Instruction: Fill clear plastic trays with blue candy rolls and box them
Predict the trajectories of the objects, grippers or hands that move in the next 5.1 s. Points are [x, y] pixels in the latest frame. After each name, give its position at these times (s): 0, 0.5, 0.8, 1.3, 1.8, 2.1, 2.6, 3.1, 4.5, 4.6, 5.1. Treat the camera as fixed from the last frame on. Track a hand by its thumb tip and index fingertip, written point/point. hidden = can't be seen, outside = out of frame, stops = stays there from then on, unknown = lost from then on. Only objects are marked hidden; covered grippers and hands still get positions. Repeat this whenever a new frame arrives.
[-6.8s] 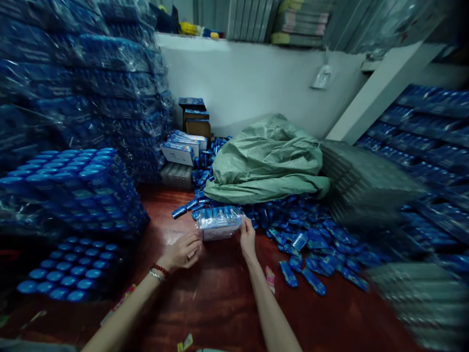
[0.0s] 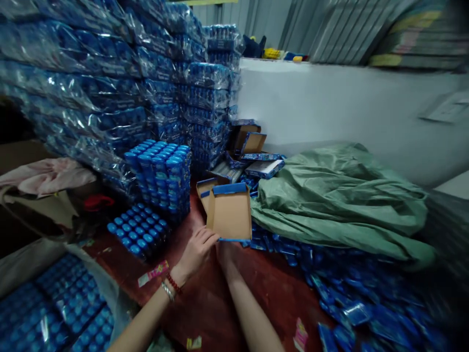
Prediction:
shallow blue cardboard box: [231, 214] [234, 309] [228, 313] [228, 313] [241, 318] [239, 321] [243, 327] [241, 329] [235, 321] [237, 315] [239, 308]
clear tray of blue candy rolls: [138, 230] [138, 230] [138, 230] [142, 244] [242, 309] [237, 315] [240, 329] [239, 330] [235, 319] [237, 312] [240, 305]
left hand: [212, 244]/[222, 239] [202, 321]/[208, 302] [115, 245]/[99, 242] [123, 244]/[119, 229] [234, 287]/[230, 263] [235, 270]/[233, 255] [246, 280]/[246, 287] [244, 282]/[247, 286] [233, 287]/[224, 265] [237, 284]/[227, 262] unknown

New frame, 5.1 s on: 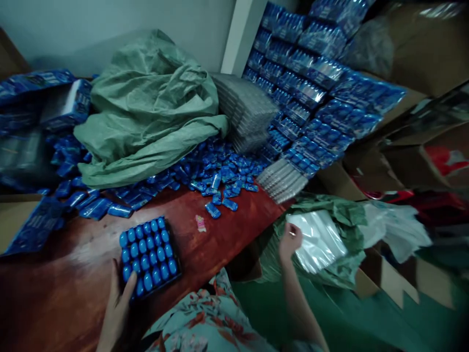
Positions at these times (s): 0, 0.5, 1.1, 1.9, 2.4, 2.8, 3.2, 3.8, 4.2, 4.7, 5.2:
clear plastic bag: hidden [315, 236] [316, 236] [195, 211] [157, 213] [148, 216] [158, 212] [135, 213] [113, 193] [120, 198] [111, 206]
right hand: [288, 222]/[286, 222] [311, 237]/[315, 238] [313, 237]/[306, 240] [184, 196]/[192, 192] [180, 218]/[168, 188] [147, 189]/[167, 195] [152, 192]/[171, 189] [153, 174]/[167, 176] [159, 160]/[153, 158] [125, 180]/[124, 174] [147, 202]/[148, 199]

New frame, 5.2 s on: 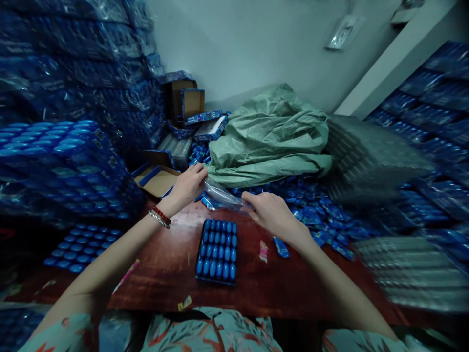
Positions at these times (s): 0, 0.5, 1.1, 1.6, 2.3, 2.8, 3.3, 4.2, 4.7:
shallow blue cardboard box: [218, 254] [218, 254] [218, 254] [218, 254] [218, 254] [218, 254] [206, 258] [208, 233] [207, 223]
clear tray of blue candy rolls: [218, 250] [218, 250] [218, 250] [218, 250] [218, 250] [218, 250] [206, 253] [207, 230] [207, 210]
clear plastic bag: [222, 197] [222, 187] [225, 209] [219, 212] [211, 217] [208, 258] [212, 273] [214, 250] [209, 212]
left hand: [205, 179]/[206, 181] [192, 199]/[190, 199] [199, 228]/[201, 235] [191, 237]/[189, 245] [191, 237]/[193, 242] [176, 313]/[189, 300] [190, 312]/[195, 320] [191, 262]/[194, 268] [185, 187]/[185, 190]
right hand: [245, 205]/[245, 203] [251, 206]/[250, 200] [239, 234]/[234, 238] [229, 244]/[231, 254] [230, 237]/[225, 240] [242, 300]/[228, 291] [227, 310]/[229, 321] [233, 256]/[235, 268] [239, 191]/[244, 196]

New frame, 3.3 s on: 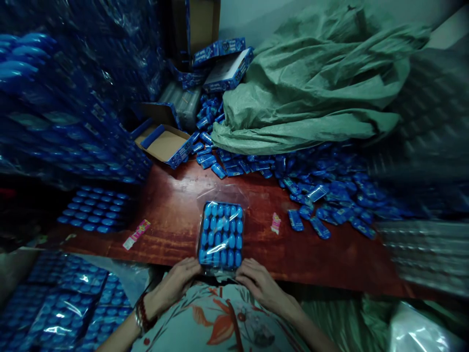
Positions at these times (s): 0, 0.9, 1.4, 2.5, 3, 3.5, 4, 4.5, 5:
shallow blue cardboard box: [221, 239] [223, 212] [222, 199] [213, 191] [209, 189] [214, 197] [220, 200] [201, 216] [198, 213]
clear tray of blue candy rolls: [221, 235] [223, 208] [223, 182] [213, 175] [209, 173] [213, 183] [219, 188] [202, 200] [196, 208]
clear plastic bag: [221, 240] [224, 219] [224, 182] [212, 181] [211, 179] [221, 187] [225, 192] [222, 196] [211, 206]
left hand: [201, 272]/[205, 277] [201, 229]/[203, 234] [192, 148]/[193, 154] [188, 132]/[196, 137] [175, 130]/[184, 138] [211, 205]/[224, 205] [201, 215]/[210, 221] [200, 210]/[204, 205] [179, 172]/[195, 182]
right hand: [237, 274]/[238, 282] [245, 228]/[246, 238] [266, 158]/[270, 165] [211, 99]/[211, 109] [277, 191]/[261, 167] [237, 187]/[229, 162] [254, 175]/[252, 188] unknown

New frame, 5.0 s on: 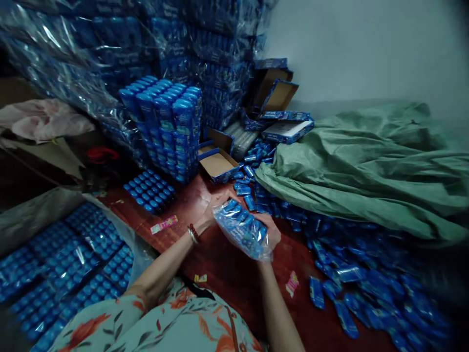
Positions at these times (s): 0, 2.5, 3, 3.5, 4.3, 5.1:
shallow blue cardboard box: [218, 164] [218, 164] [216, 163] [234, 241] [234, 239] [238, 247]
clear tray of blue candy rolls: [149, 190] [149, 190] [149, 190] [149, 190] [175, 226] [243, 241]
left hand: [228, 190]/[235, 203] [73, 240]/[69, 229] [223, 179]/[223, 177] [207, 252]/[209, 239] [164, 216]/[165, 208] unknown

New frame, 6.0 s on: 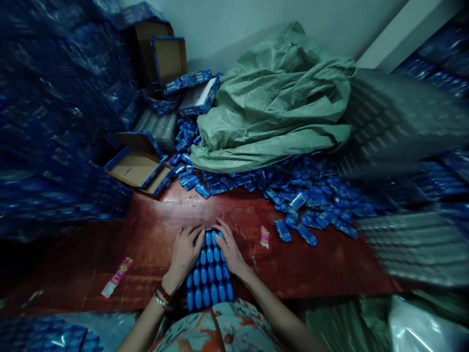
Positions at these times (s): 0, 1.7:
shallow blue cardboard box: [210, 274] [230, 261]
clear tray of blue candy rolls: [210, 271] [230, 256]
left hand: [204, 231]/[207, 227] [283, 276]/[300, 257]
right hand: [217, 234]/[212, 225] [302, 273]/[309, 288]

